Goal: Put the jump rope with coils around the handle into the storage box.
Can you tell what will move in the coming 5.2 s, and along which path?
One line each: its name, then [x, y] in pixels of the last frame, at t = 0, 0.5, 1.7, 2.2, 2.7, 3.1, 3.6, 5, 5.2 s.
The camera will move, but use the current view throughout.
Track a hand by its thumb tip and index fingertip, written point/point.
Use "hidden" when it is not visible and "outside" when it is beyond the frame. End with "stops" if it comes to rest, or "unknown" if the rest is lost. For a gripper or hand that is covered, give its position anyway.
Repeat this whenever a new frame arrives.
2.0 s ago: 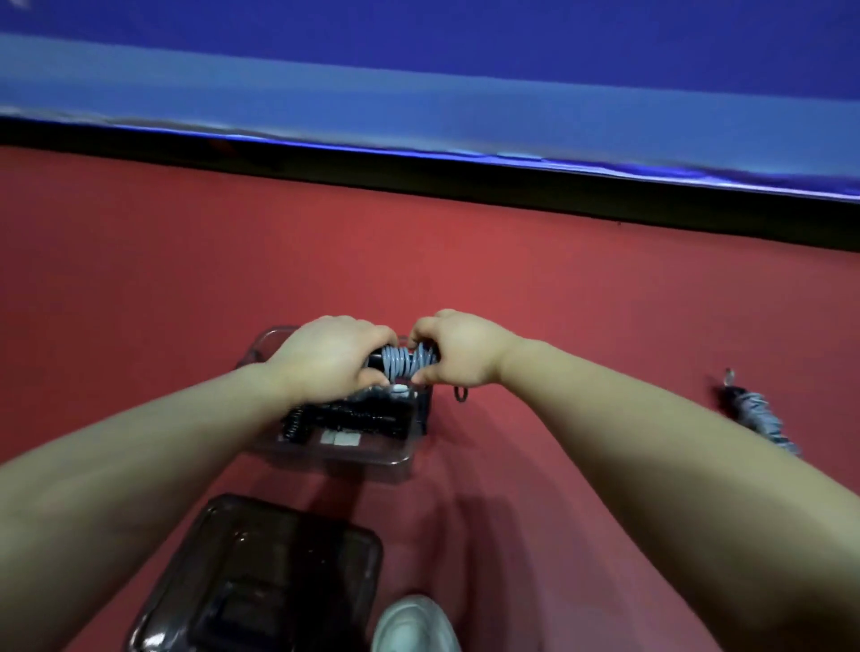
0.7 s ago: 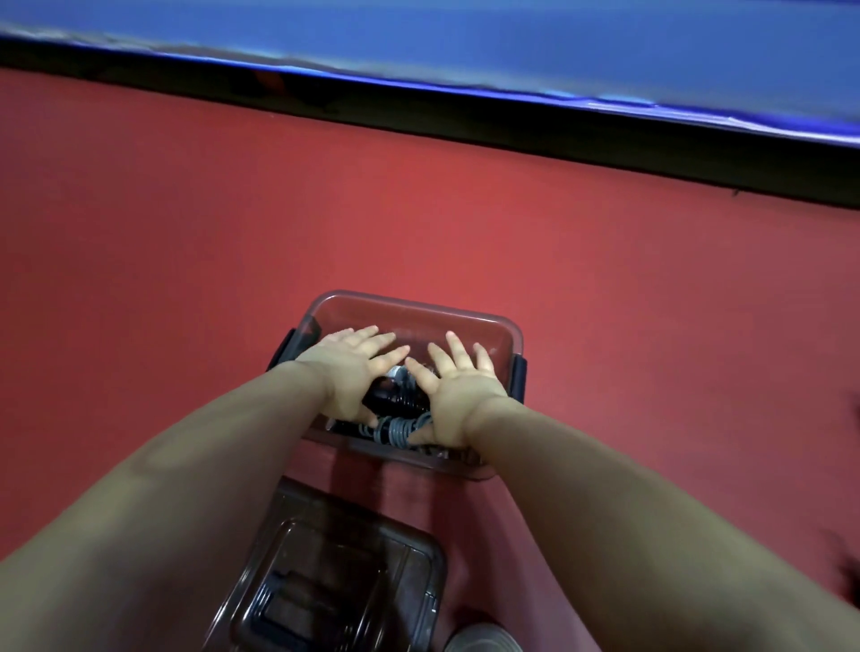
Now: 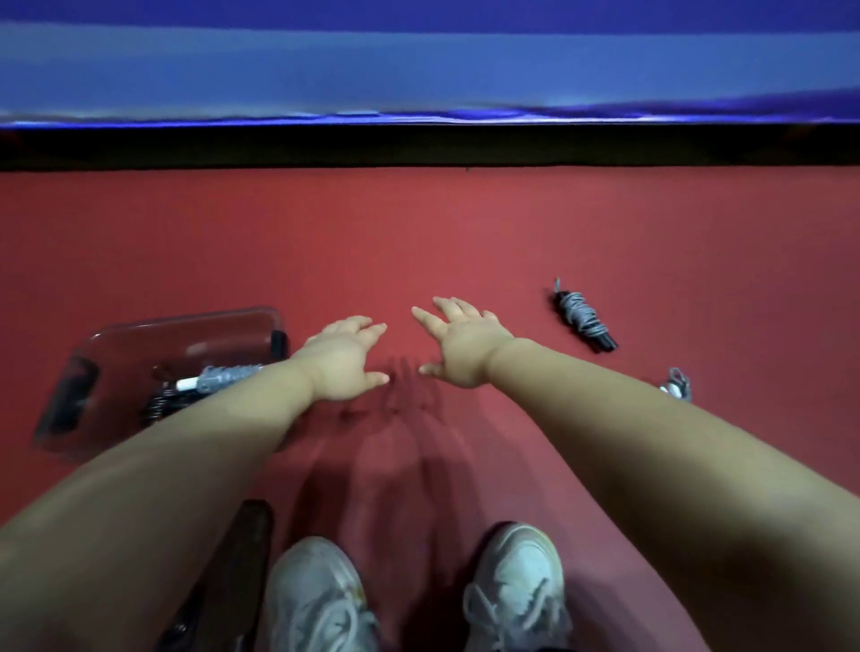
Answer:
gray jump rope with black handles: hidden [622, 430] [529, 310] [205, 313] [205, 376] [205, 372] [216, 368] stops
black coiled jump rope: hidden [588, 430] [588, 430] hidden hidden hidden hidden [574, 415] [564, 392]
left hand: [390, 374]/[385, 317] [555, 417]/[549, 380] [500, 328]/[525, 273] [187, 331]/[206, 283] [198, 386]/[208, 351] [200, 381]/[206, 341] [182, 370]/[164, 297] [550, 421]/[578, 370] [545, 393]/[565, 341]
right hand: [416, 364]/[414, 300] [605, 396]/[609, 382] [529, 333]/[548, 294] [216, 335]/[224, 289] [223, 373]/[220, 349] [212, 378]/[211, 337] [210, 346]/[208, 279] [574, 445]/[589, 431] [561, 424]/[567, 405]

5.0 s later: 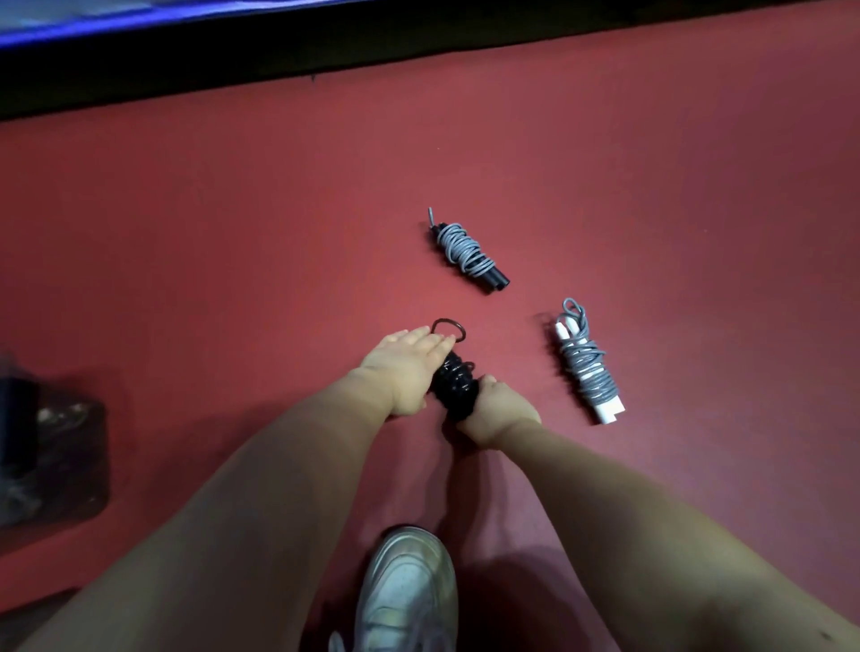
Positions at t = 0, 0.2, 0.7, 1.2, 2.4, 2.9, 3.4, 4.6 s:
black coiled jump rope: [454, 382] [432, 362] [227, 282] outside outside outside stops
gray jump rope with white handles: [587, 367] [587, 367] [587, 367] hidden hidden hidden hidden [430, 313]
left hand: [426, 396]/[452, 327] [411, 368]/[426, 296] [184, 327]/[183, 199] outside outside outside [310, 360]/[297, 246] [387, 345]/[424, 248]
right hand: [459, 416]/[478, 392] [433, 402]/[445, 371] [266, 310]/[240, 249] outside outside outside [417, 318]/[450, 219] [450, 342]/[456, 277]

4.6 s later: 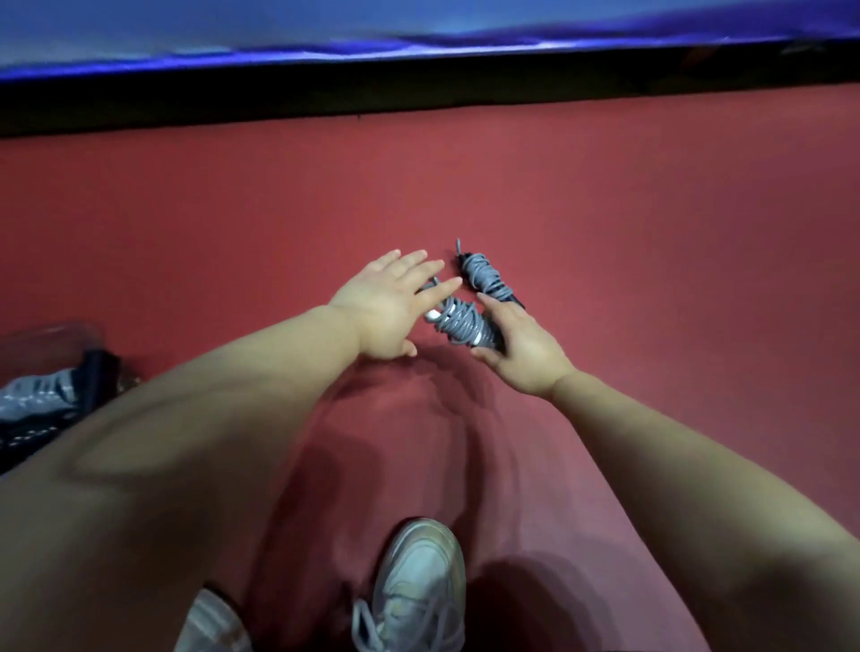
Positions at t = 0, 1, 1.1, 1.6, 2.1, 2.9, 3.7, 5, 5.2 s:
gray jump rope with white handles: [461, 321] outside outside outside outside stops
gray jump rope with black handles: [488, 280] [488, 280] [488, 280] [488, 280] [488, 280] [488, 280] [479, 272] outside outside
left hand: [419, 347]/[458, 268] outside outside outside outside [254, 322]/[228, 201] [392, 321]/[386, 269] outside outside
right hand: [472, 350]/[480, 295] outside outside [20, 474]/outside outside [304, 297]/[313, 198] [479, 293]/[504, 281] outside outside

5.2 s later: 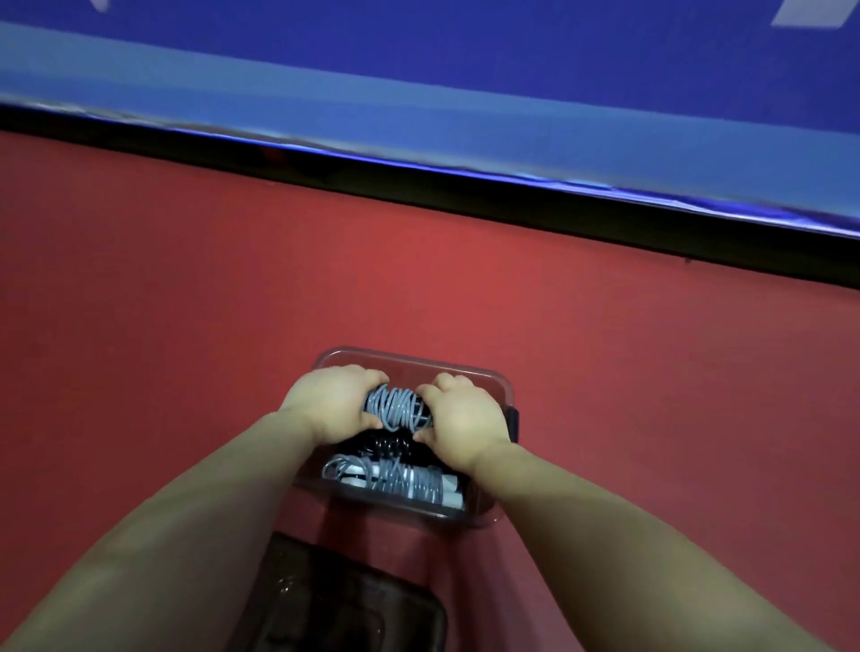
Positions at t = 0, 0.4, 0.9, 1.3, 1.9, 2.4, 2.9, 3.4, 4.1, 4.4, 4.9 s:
tinted plastic box lid with handle: [339, 613] [339, 613] [339, 613] [339, 613] [317, 639] [301, 601] [273, 520] [356, 420] [389, 420] [387, 424] [401, 412]
left hand: [387, 418]/[390, 370] [403, 413]/[401, 363] [362, 434]/[356, 361] [233, 525]/[253, 461] [257, 626]/[225, 574] [192, 589]/[187, 557] [148, 489]/[141, 465] [242, 406]/[248, 378] [304, 389]/[297, 382] [292, 424]/[282, 387] [302, 408]/[301, 377]
right hand: [413, 428]/[419, 386] [412, 429]/[429, 372] [382, 439]/[409, 364] [279, 608]/[294, 515] [409, 645]/[467, 604] [417, 614]/[443, 600] [391, 539]/[419, 533] [473, 420]/[478, 424] [527, 431]/[519, 438] [488, 433]/[539, 416] [491, 414]/[528, 409]

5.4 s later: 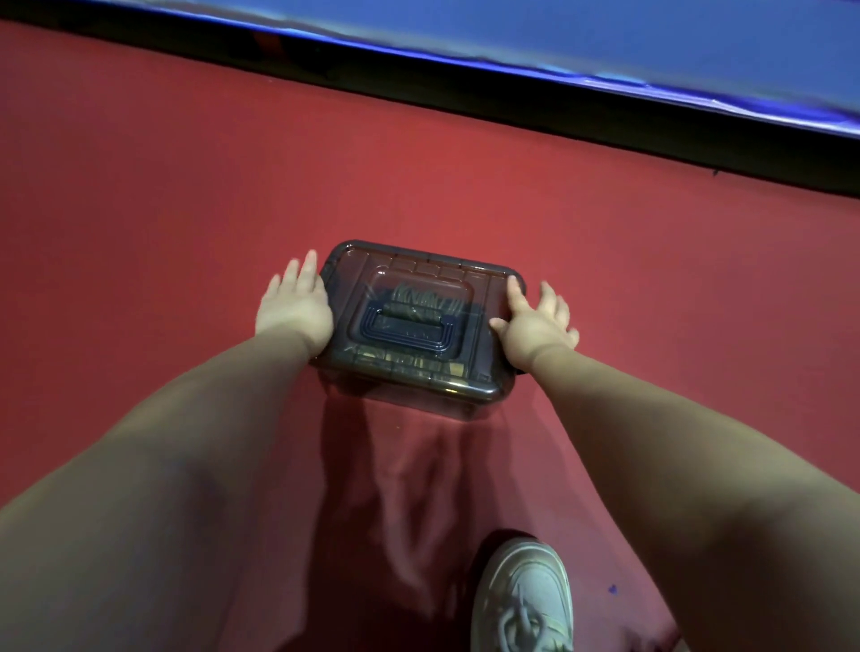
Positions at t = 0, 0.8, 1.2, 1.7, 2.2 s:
left hand: [309, 288]/[314, 255] [441, 357]/[426, 283] [442, 357]/[427, 284] [333, 288]/[293, 245] [337, 305]/[315, 306]
right hand: [495, 316]/[512, 281] [485, 342]/[498, 334] [491, 335]/[509, 323] [390, 341]/[383, 289] [388, 346]/[374, 296]

